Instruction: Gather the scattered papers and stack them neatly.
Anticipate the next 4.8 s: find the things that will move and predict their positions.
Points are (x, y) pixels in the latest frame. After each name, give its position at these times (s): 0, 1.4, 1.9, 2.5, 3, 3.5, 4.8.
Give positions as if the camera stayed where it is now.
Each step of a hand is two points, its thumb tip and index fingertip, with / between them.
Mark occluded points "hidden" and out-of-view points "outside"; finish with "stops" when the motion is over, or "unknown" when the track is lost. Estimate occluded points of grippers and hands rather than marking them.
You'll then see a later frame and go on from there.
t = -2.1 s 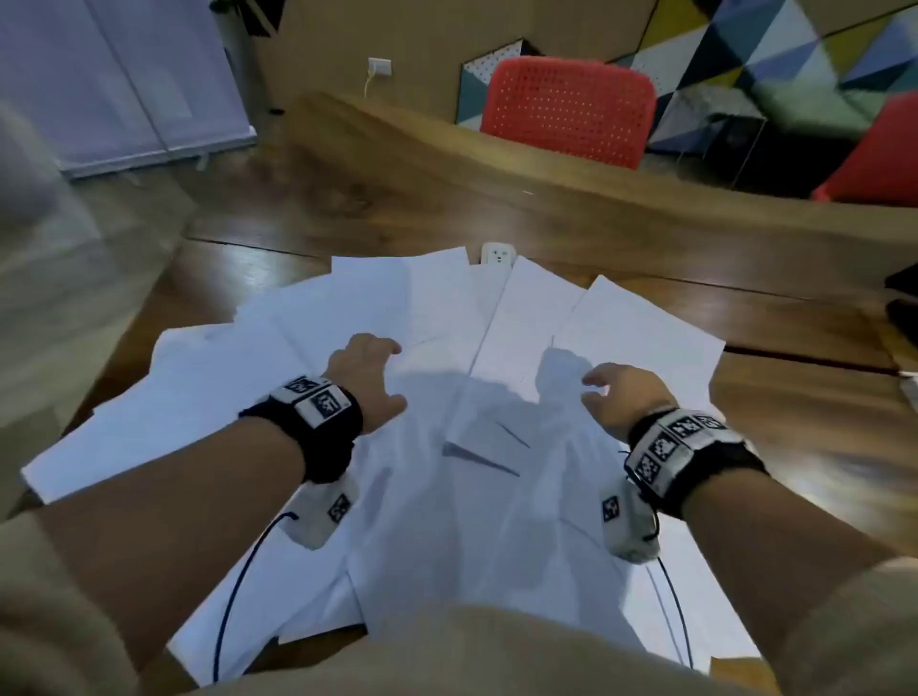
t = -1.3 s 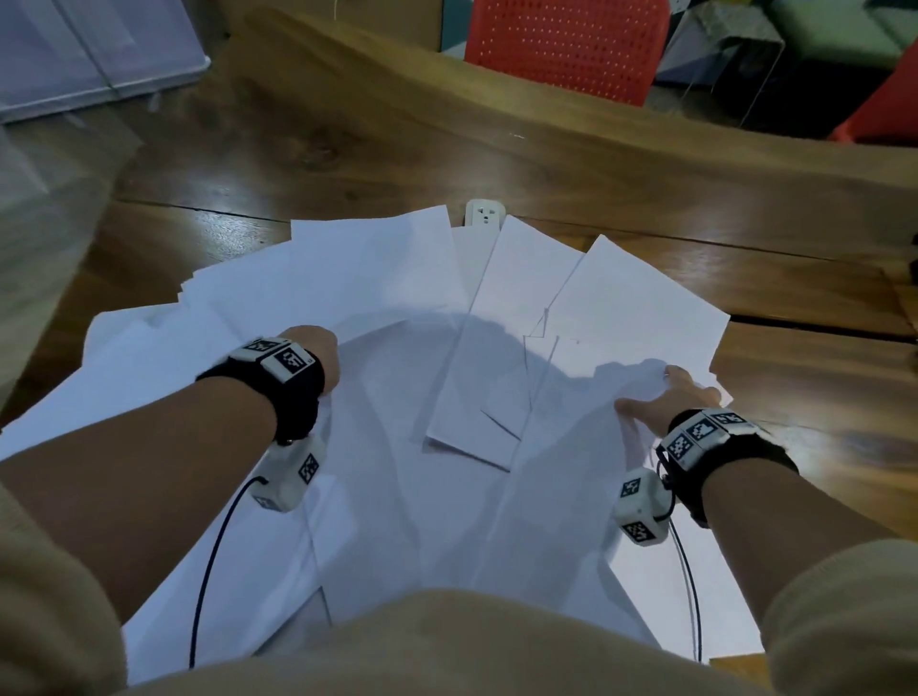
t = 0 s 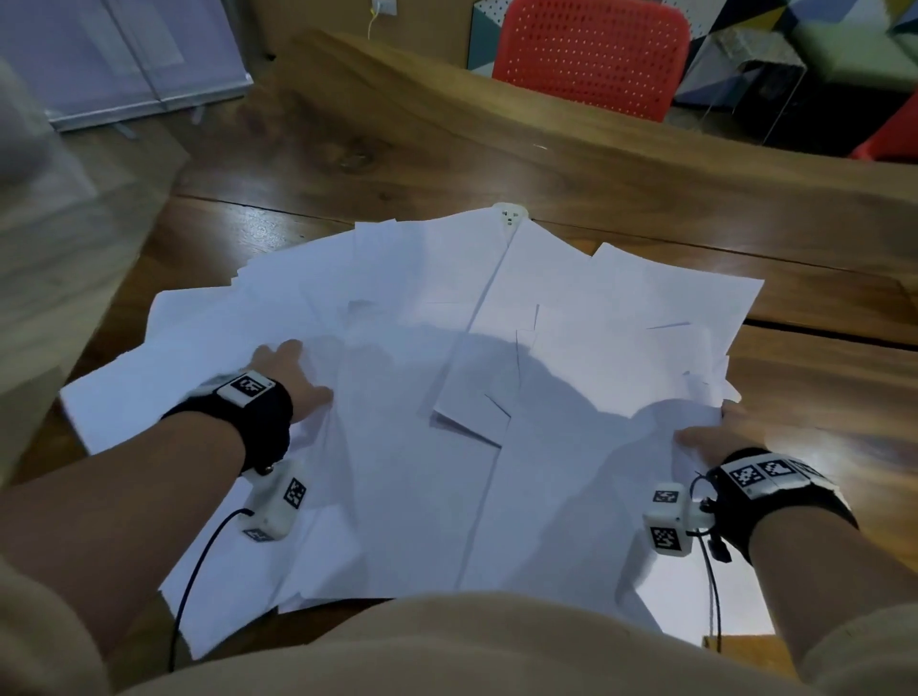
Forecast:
pile of white paper sheets: (452, 416) (486, 427) (504, 421) (514, 422) (513, 421) (512, 423) (513, 389)
left hand: (332, 391)/(294, 348) (309, 400)/(298, 364) (392, 388)/(373, 357) (344, 379)/(312, 356) (363, 387)/(316, 331) (384, 387)/(335, 344) (368, 400)/(352, 356)
right hand: (684, 438)/(698, 416) (697, 451)/(709, 420) (671, 423)/(693, 402) (692, 435)/(703, 422) (680, 436)/(722, 429) (679, 448)/(690, 432) (688, 337)/(701, 320)

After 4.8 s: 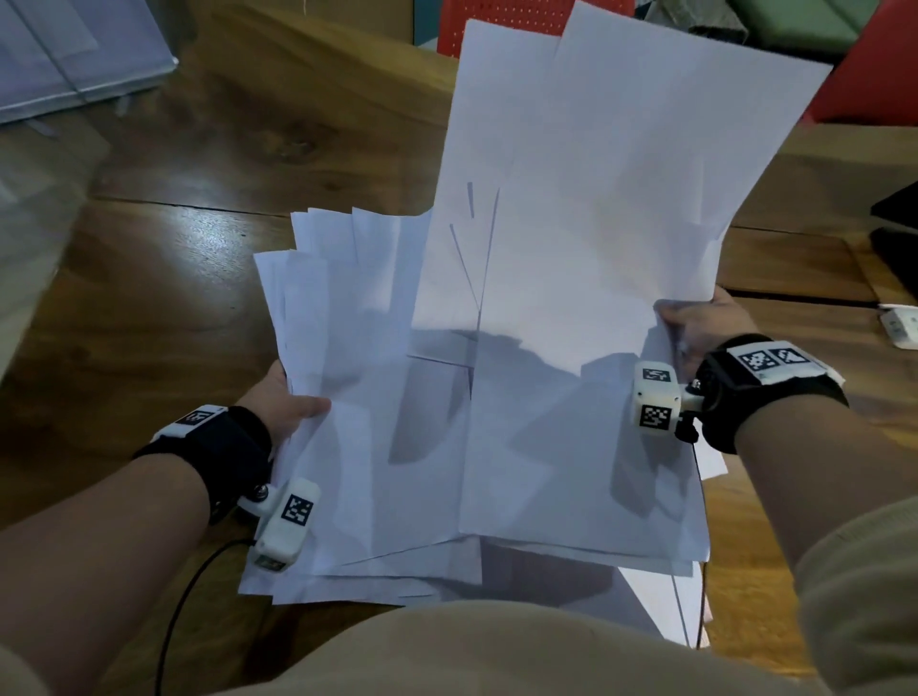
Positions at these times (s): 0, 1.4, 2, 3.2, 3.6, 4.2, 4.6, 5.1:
pile of white paper sheets: (480, 380) (468, 376) (427, 403) (468, 409) (455, 411) stops
white paper sheet: hidden hidden hidden (651, 475) (651, 475) (639, 461) (641, 459) (644, 449)
left hand: (330, 406)/(310, 361) (336, 402)/(312, 363) (344, 385)/(337, 358) (370, 412)/(353, 369) (378, 419)/(360, 373) (365, 420)/(351, 375) (376, 419)/(362, 378) (370, 419)/(358, 382)
right hand: (651, 313)/(662, 294) (630, 232)/(645, 215) (484, 360)/(509, 355) (630, 379)/(628, 373) (602, 386)/(600, 378) (624, 435)/(691, 418) (620, 446)/(672, 427) (657, 456)/(660, 441)

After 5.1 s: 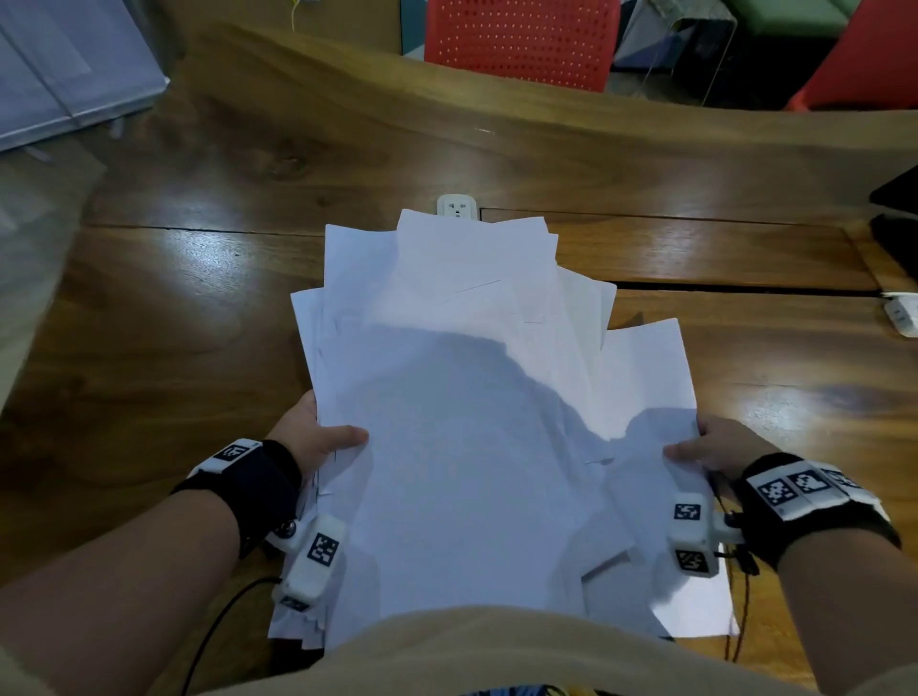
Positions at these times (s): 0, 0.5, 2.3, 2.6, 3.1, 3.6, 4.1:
white paper sheet: (645, 459) (647, 397) (746, 150) (632, 252) (467, 399) (432, 402) hidden
left hand: (370, 436)/(357, 397) (372, 437)/(360, 394) (364, 432)/(359, 395) (365, 431)/(360, 399) (383, 395)/(361, 386) (386, 432)/(353, 393) (385, 431)/(352, 392)
right hand: (663, 459)/(665, 444) (652, 407)/(658, 401) (761, 239)/(759, 252) unknown

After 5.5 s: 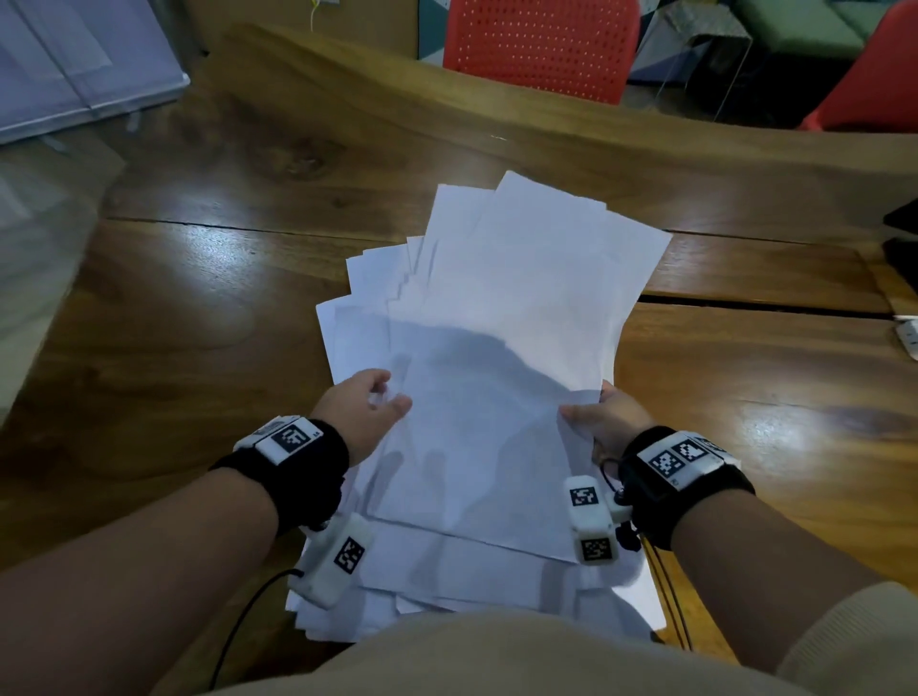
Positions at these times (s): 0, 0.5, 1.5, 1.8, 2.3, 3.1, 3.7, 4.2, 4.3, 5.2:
pile of white paper sheets: (480, 409) (483, 420) (479, 424) (480, 415) (475, 418) (469, 420) (472, 416) (459, 413) (460, 413) (467, 415)
left hand: (405, 396)/(383, 371) (428, 412)/(392, 374) (425, 416)/(415, 398) (434, 433)/(422, 422) (426, 446)/(416, 434) (436, 415)/(423, 388) (421, 431)/(406, 403) (361, 396)/(347, 394) (369, 394)/(354, 394) (385, 392)/(362, 390)
right hand: (562, 415)/(563, 401) (572, 435)/(565, 407) (541, 439)/(541, 428) (581, 369)/(589, 358) (594, 356)/(582, 351) (549, 310)/(559, 321) (529, 377)/(551, 376) (563, 398)/(590, 384) (559, 398)/(590, 384) (580, 400)/(592, 413)

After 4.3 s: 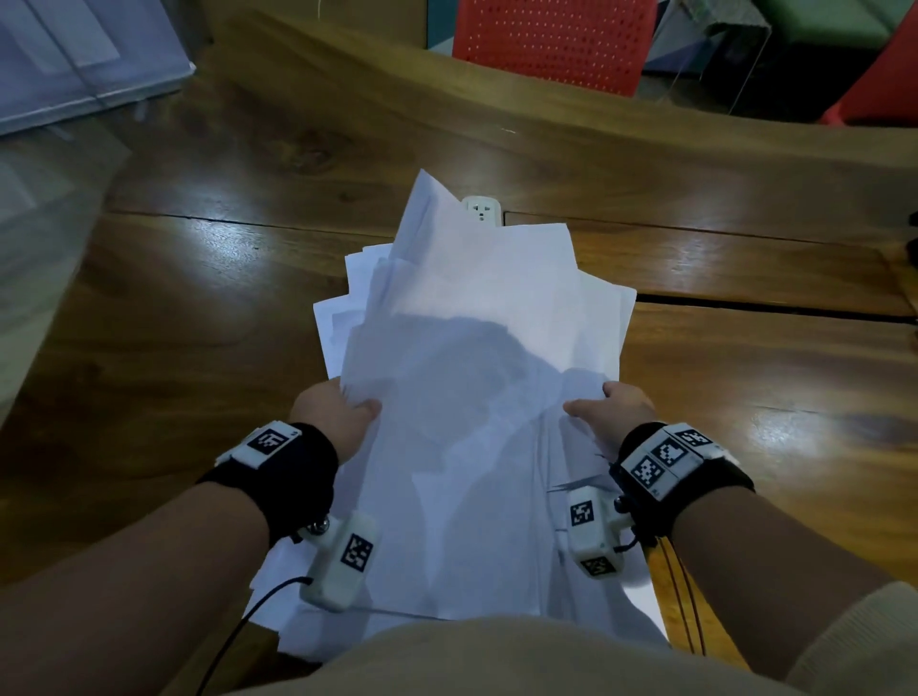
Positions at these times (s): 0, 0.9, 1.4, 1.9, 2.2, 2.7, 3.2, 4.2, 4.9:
pile of white paper sheets: (466, 416) (474, 418) (474, 419) (474, 408) (472, 416) (476, 420) (476, 415) (479, 424) (479, 430)
left hand: (373, 396)/(359, 395) (390, 394)/(367, 391) (383, 390)/(360, 392) (391, 387)/(373, 389) (386, 400)/(369, 399) (392, 412)/(378, 411) (383, 402)/(377, 401) (398, 410)/(392, 389) (417, 422)/(406, 398)
right hand: (568, 402)/(600, 388) (590, 405)/(602, 418) (602, 437)/(606, 432) (615, 384)/(614, 383) (642, 393)/(641, 399) (609, 406)/(628, 402) (658, 442)/(642, 426) (599, 479)/(604, 480) (552, 433)/(560, 423)

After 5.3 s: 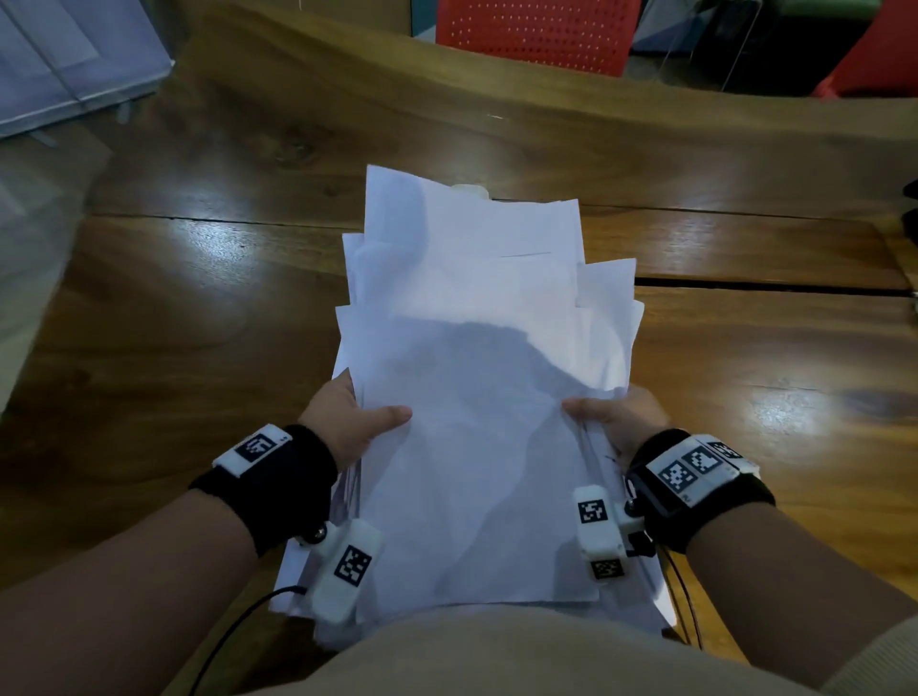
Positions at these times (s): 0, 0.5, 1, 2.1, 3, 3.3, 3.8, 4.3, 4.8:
pile of white paper sheets: (476, 406) (482, 421) (483, 417) (471, 417) (462, 422) (465, 425) (465, 422) (478, 415) (518, 418)
left hand: (422, 413)/(401, 379) (420, 411)/(378, 377) (415, 409)/(375, 379) (389, 423)/(355, 389) (372, 409)/(362, 401) (366, 405)/(353, 399) (370, 407)/(358, 400) (406, 394)/(365, 364) (399, 403)/(379, 385)
right hand: (557, 408)/(568, 402) (569, 404)/(579, 401) (572, 409)/(585, 403) (598, 381)/(598, 391) (588, 426)/(579, 429) (592, 470)/(595, 479) (579, 424)/(565, 425) (554, 442)/(559, 422) (605, 438)/(617, 421)

